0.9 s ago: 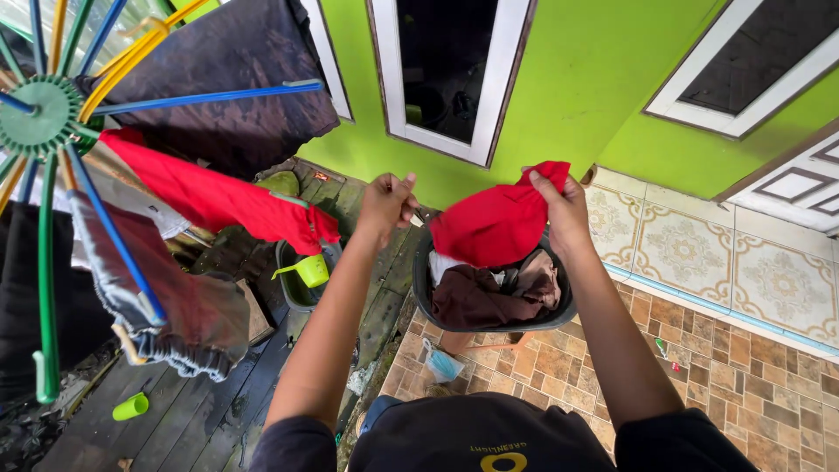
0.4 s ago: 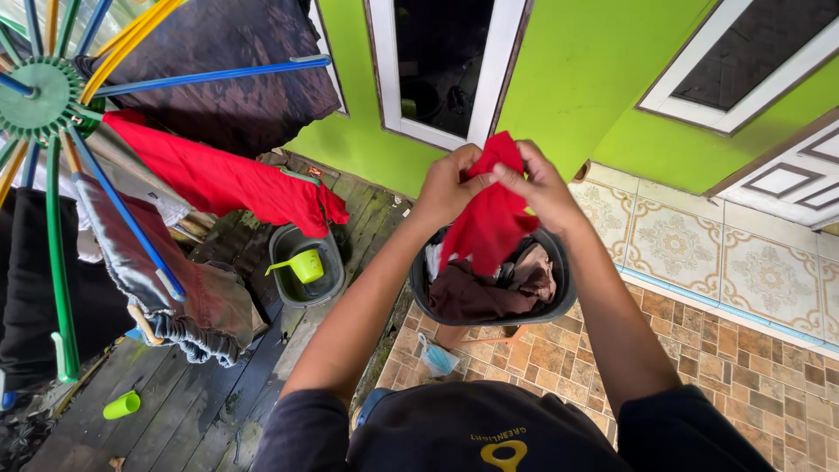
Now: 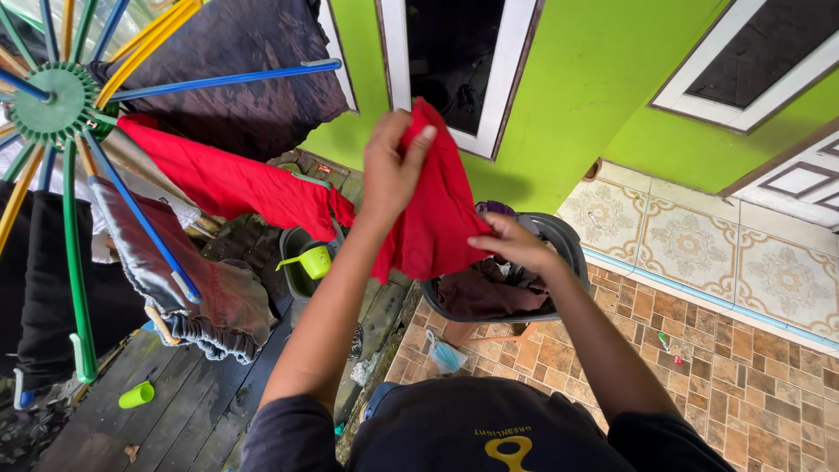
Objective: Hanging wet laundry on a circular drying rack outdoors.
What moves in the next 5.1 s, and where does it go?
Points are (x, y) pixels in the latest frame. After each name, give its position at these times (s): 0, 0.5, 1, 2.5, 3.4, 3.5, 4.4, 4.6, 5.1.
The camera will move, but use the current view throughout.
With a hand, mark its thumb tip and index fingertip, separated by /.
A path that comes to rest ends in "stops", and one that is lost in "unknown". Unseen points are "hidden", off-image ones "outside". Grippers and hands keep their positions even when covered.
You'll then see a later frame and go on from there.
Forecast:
small red garment: (433, 210) (477, 216) (460, 204) (420, 205) (451, 138) (452, 116) outside (354, 25) (227, 92)
left hand: (433, 133)/(415, 129) (402, 144)/(400, 146) (338, 147)/(344, 158) (330, 164)/(318, 158) (376, 79)/(373, 65) (368, 39)/(363, 25) outside (226, 17)/(224, 20) (78, 95)/(86, 96)
right hand: (470, 245)/(465, 224) (535, 190)/(521, 184) (568, 208)/(552, 201) (500, 169)/(510, 168) (541, 89)/(548, 71) (554, 65)/(557, 56) outside outside (283, 35)/(266, 24)

